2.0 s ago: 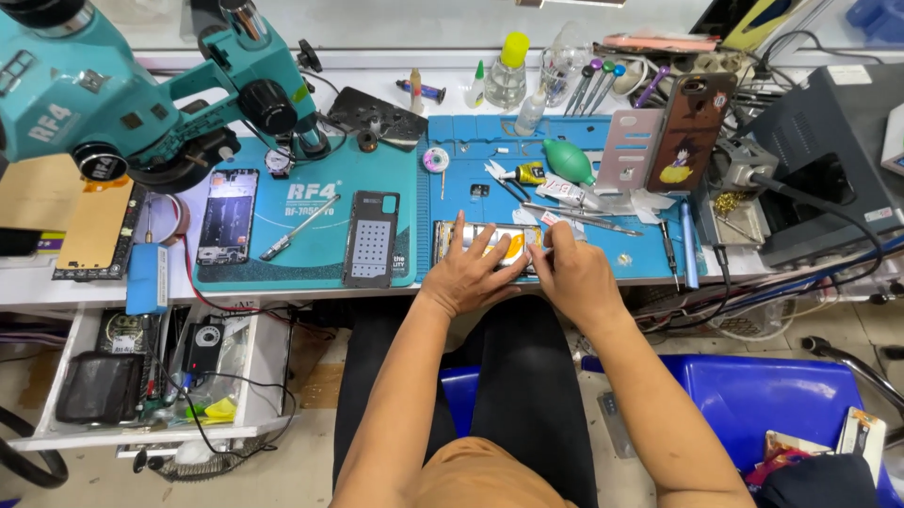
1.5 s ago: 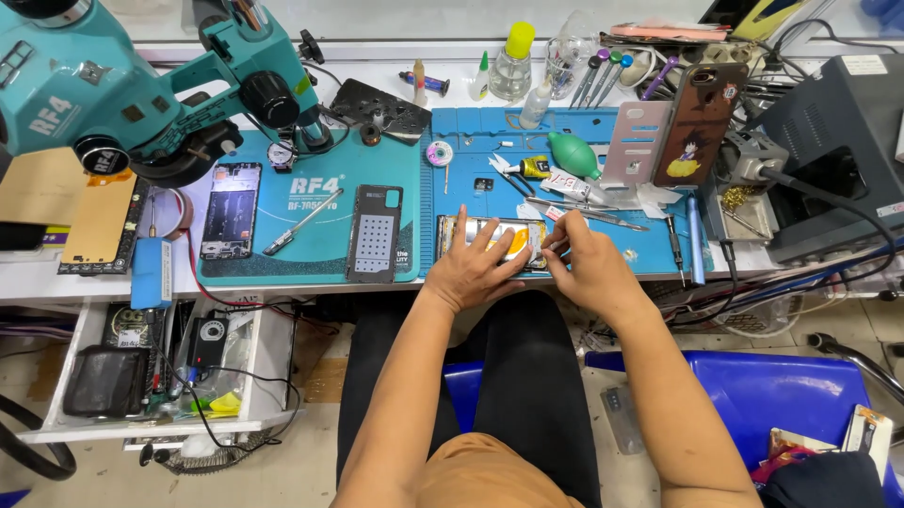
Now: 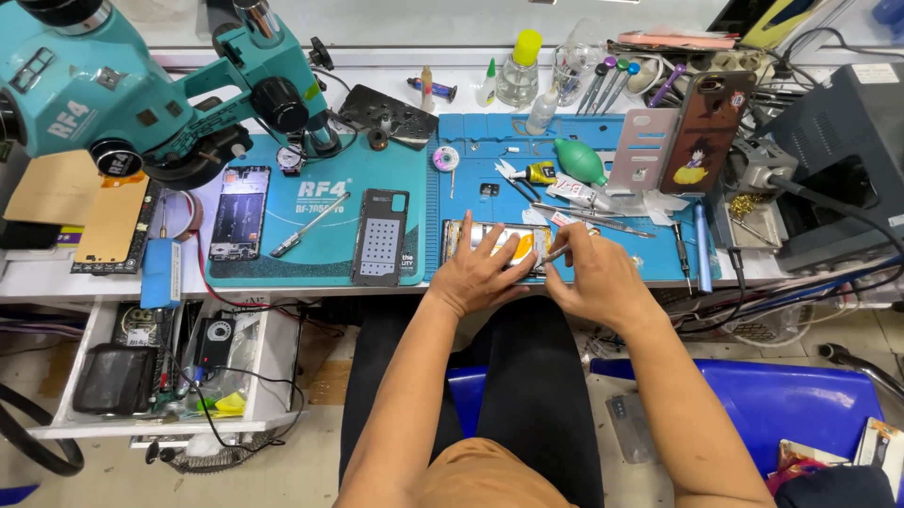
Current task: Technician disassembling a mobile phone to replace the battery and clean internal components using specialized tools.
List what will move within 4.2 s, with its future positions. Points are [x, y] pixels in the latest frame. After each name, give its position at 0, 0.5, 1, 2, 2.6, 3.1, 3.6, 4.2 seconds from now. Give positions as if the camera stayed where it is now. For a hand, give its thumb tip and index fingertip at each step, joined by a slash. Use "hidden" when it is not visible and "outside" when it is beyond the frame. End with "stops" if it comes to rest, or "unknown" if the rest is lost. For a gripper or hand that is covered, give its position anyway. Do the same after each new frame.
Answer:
red-handled metal pry tool: [554, 255] [561, 254] [591, 247] [537, 250] [541, 253] [542, 251] [526, 195] [577, 213]
right hand: [549, 268]/[560, 248] [561, 265]/[567, 246] [592, 238]/[596, 224] [541, 269]/[533, 232] [543, 269]/[537, 236] [546, 264]/[533, 231] [535, 215]/[531, 184] [593, 217]/[590, 206]

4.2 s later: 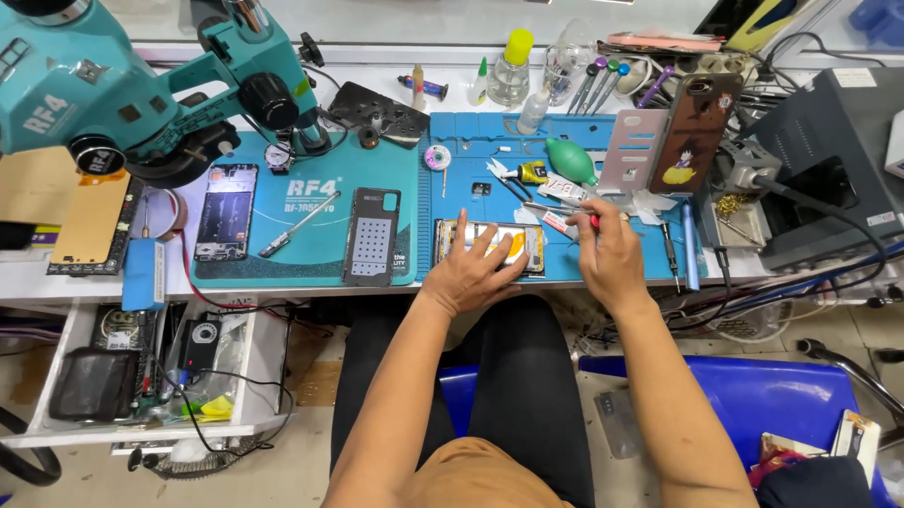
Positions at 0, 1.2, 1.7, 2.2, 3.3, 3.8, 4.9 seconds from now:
red-handled metal pry tool: [568, 213] [567, 257] [565, 257] [564, 255] [556, 255] [559, 255] [578, 246]
right hand: [584, 217]/[580, 206] [563, 246]/[576, 250] [556, 249]/[580, 250] [558, 252]/[567, 246] [547, 255]/[560, 249] [554, 260]/[560, 247] [581, 237]/[596, 236]

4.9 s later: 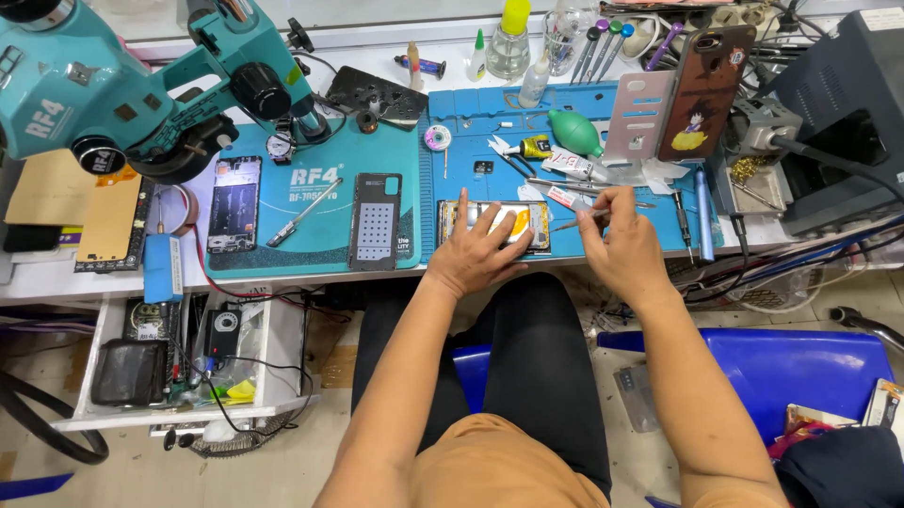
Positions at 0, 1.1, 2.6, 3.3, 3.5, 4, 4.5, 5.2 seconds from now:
red-handled metal pry tool: [583, 220] [588, 196] [586, 195] [519, 220] [514, 217] [476, 215] [479, 216] [484, 217]
black phone back cover: [374, 220] [374, 220] [395, 168] [386, 175] stops
left hand: [532, 263]/[533, 230] [529, 190]/[523, 189] [407, 201]/[389, 139] [473, 254]/[465, 182] [472, 254]/[465, 186] [472, 253]/[465, 193] [475, 253]/[473, 213] [475, 256]/[466, 211]
right hand: [586, 211]/[602, 209] [574, 190]/[593, 192] [578, 191]/[599, 193] [514, 216]/[526, 212] [510, 216]/[521, 211] [480, 219]/[482, 214] [482, 218]/[493, 204] [490, 212]/[501, 201]

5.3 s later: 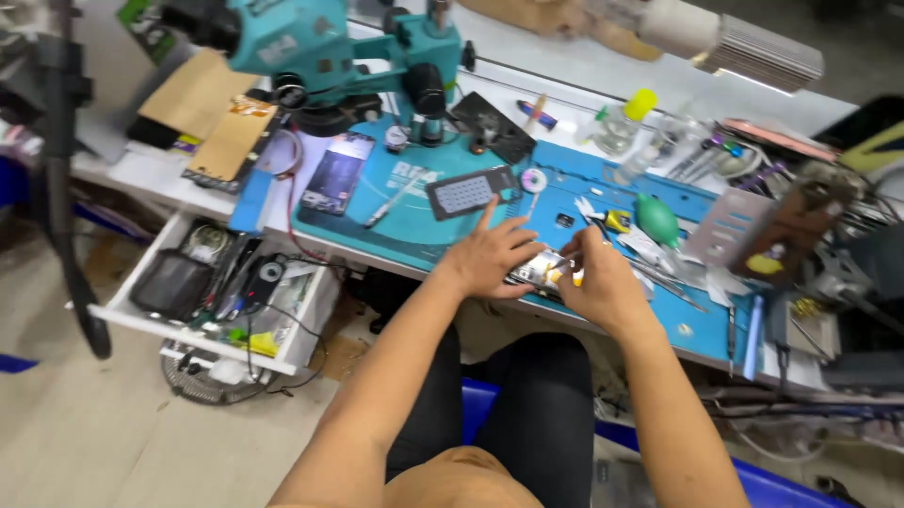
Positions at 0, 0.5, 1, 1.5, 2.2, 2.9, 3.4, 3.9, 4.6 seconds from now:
red-handled metal pry tool: [564, 261] [577, 263] [573, 270] [566, 273] [576, 269] [553, 265] [547, 262] [540, 258] [552, 253]
left hand: [531, 291]/[541, 251] [539, 290]/[548, 253] [538, 289]/[548, 251] [537, 285]/[550, 240] [536, 292]/[552, 238] [528, 289]/[553, 234] [521, 288]/[551, 233] [528, 288]/[545, 225] [534, 289]/[536, 239]
right hand: [562, 275]/[569, 253] [573, 260]/[584, 254] [571, 270]/[582, 262] [560, 280]/[570, 267] [567, 276]/[578, 263] [545, 271]/[555, 261] [532, 265]/[535, 262] [537, 264]/[547, 255] [551, 257]/[560, 246]

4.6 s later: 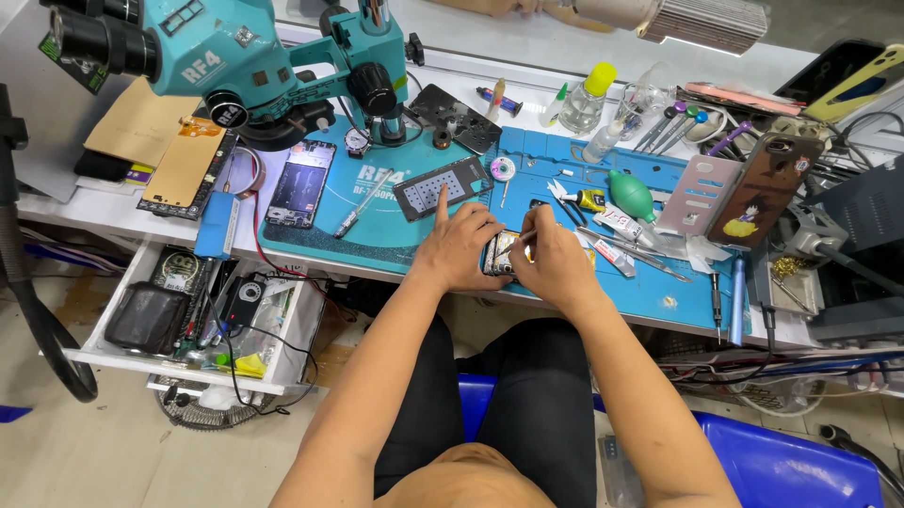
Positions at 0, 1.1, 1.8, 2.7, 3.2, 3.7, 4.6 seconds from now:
red-handled metal pry tool: [520, 241] [504, 233] [512, 223] [524, 218] [519, 217] [521, 218] [527, 215]
right hand: [519, 245]/[526, 232] [510, 231]/[513, 223] [515, 221]/[519, 212] [524, 215]/[529, 204] [524, 222]/[524, 205] [527, 222]/[527, 205] [530, 221]/[534, 202]

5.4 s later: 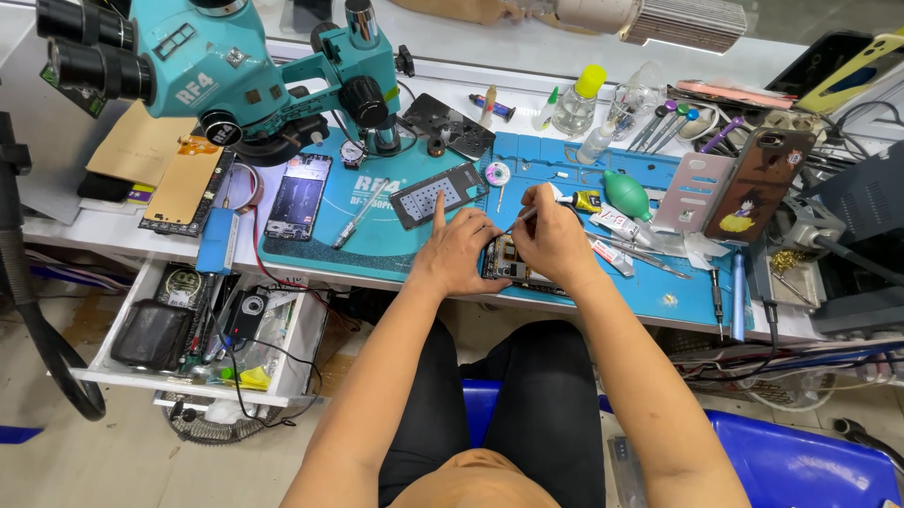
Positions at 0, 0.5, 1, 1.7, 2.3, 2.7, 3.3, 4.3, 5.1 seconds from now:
red-handled metal pry tool: [521, 219] [520, 223] [520, 223] [510, 232] [527, 227] [544, 231] [556, 251] [555, 257] [529, 248]
left hand: [514, 282]/[499, 235] [512, 281]/[500, 235] [511, 283]/[499, 236] [508, 281]/[499, 236] [506, 252]/[500, 236] [499, 242]/[496, 241] stops
right hand: [523, 226]/[526, 205] [523, 232]/[524, 211] [523, 233]/[524, 213] [513, 238]/[512, 221] [520, 221]/[528, 212] [541, 230]/[549, 220] [556, 249]/[561, 238] [552, 263]/[559, 249] [529, 253]/[536, 242]

